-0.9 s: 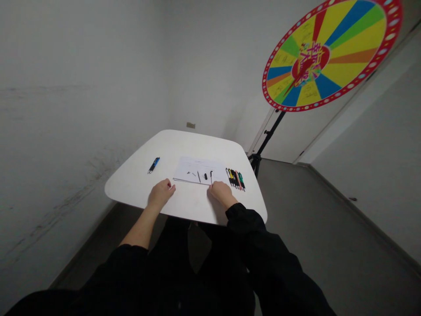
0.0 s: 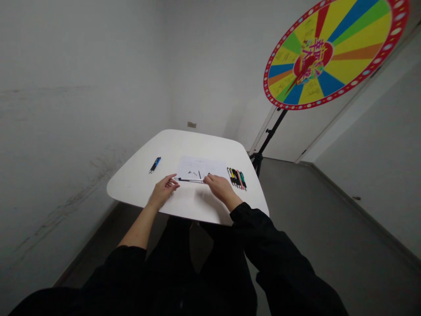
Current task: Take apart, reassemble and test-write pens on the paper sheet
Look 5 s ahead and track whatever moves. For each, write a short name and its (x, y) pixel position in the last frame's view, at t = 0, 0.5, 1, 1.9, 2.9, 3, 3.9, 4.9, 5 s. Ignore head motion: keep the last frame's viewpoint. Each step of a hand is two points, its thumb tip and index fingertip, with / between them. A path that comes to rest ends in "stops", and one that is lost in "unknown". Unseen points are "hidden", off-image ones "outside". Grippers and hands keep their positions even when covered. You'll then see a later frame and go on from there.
clear pen barrel with black clicker: (190, 180) (186, 184) (177, 172) (179, 173) (179, 174) (180, 174) (183, 177) stops
black rubber pen grip: (209, 175) (209, 175) (209, 175) (209, 175) (208, 175) (208, 175) (197, 173) stops
left hand: (179, 185)/(177, 175) (178, 184)/(178, 182) (169, 177)/(167, 177) (171, 179)/(167, 178) (171, 179)/(169, 178) (171, 179)/(169, 178) (174, 181)/(171, 181) stops
right hand: (206, 182)/(205, 182) (200, 186)/(202, 185) (211, 182)/(211, 182) (214, 178)/(213, 178) (211, 178)/(212, 179) (211, 178)/(212, 179) (203, 174)/(201, 173) stops

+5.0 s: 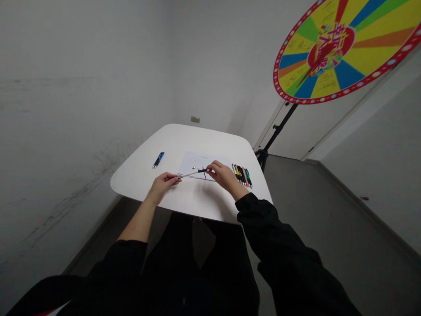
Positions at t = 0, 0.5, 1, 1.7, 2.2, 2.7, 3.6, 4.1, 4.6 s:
black rubber pen grip: (202, 170) (194, 174) stops
small white pen click insert: hidden hidden hidden (210, 172) (211, 165) (216, 160) (204, 169) (201, 169) (198, 171)
right hand: (207, 171)/(205, 170) (199, 174)/(197, 173) (214, 168)/(211, 167) (211, 172)/(210, 173) (212, 165)/(212, 165) (218, 160)/(220, 160) (205, 170)/(205, 170) (202, 171)/(203, 171) (199, 172)/(199, 171)

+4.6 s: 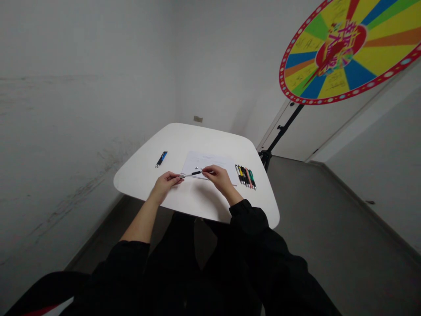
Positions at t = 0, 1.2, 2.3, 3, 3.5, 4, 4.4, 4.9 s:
right hand: (203, 172)/(202, 172) (213, 171)/(208, 168) (210, 178)/(210, 179) (217, 175)/(214, 175) (222, 167)/(223, 167) (221, 167)/(221, 168) (216, 168)/(217, 169) (205, 173)/(206, 168)

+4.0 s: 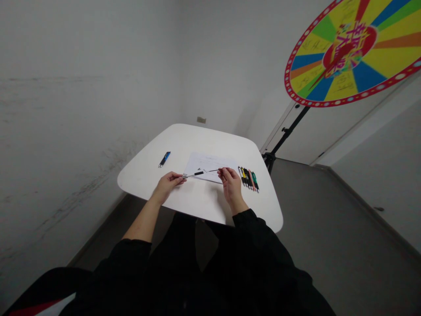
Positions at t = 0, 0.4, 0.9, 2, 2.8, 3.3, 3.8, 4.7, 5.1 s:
thin pen ink refill: (212, 170) (209, 172) (205, 173) (200, 172) (200, 171) (200, 171) (200, 172) (202, 176) (203, 177)
small pen spring: hidden hidden hidden hidden (207, 170) (209, 164) (217, 159) (212, 175) (210, 176)
right hand: (223, 169)/(223, 170) (219, 170)/(219, 171) (208, 175)/(208, 169) (220, 165)/(220, 161) (208, 172)/(205, 173) (210, 166)/(210, 167) (217, 161)/(217, 162) (216, 176)/(216, 175) (214, 176)/(213, 176)

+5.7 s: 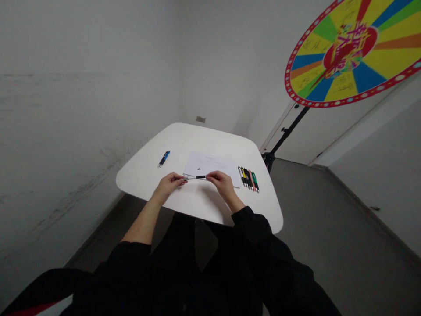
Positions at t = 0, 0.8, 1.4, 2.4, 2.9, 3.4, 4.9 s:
small pen tip cone: (199, 169) (199, 169) (198, 168) (211, 177) (207, 178) (209, 181) (209, 181)
right hand: (207, 176)/(207, 177) (204, 170)/(201, 170) (201, 173)/(200, 174) (211, 177)/(211, 176) (207, 179)/(206, 178) (210, 175)/(208, 186) (210, 181)/(209, 187)

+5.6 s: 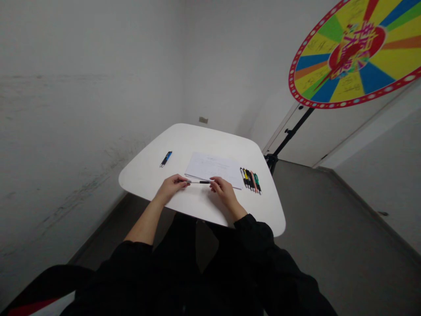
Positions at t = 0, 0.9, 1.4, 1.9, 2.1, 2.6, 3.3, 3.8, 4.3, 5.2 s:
clear pen barrel with black clicker: (197, 183) (196, 183) (197, 183) (192, 179) (215, 175) (251, 177) (250, 177) (248, 177) (249, 177) (238, 170)
black rubber pen grip: (205, 182) (204, 183) (204, 184) (209, 184) (211, 184) (244, 181) (241, 180) (240, 181) (240, 181) (229, 171)
small pen tip cone: (211, 182) (210, 183) (209, 185) (209, 188) (209, 190) (240, 183) (237, 181) (236, 183) (236, 183) (225, 171)
left hand: (189, 183)/(187, 181) (189, 184)/(187, 182) (189, 183)/(187, 181) (189, 184)/(184, 169) (188, 182)/(185, 171) (190, 182)/(187, 177) (190, 182)/(187, 177) (189, 181)/(187, 177) (190, 182)/(188, 178) (212, 190)/(219, 185)
right hand: (210, 182)/(210, 184) (208, 185)/(208, 181) (209, 186)/(208, 186) (198, 188)/(192, 174) (213, 176)/(222, 159) (252, 175)/(261, 171) (249, 176)/(262, 171) (247, 175)/(258, 169) (247, 176)/(260, 170) (231, 167)/(227, 170)

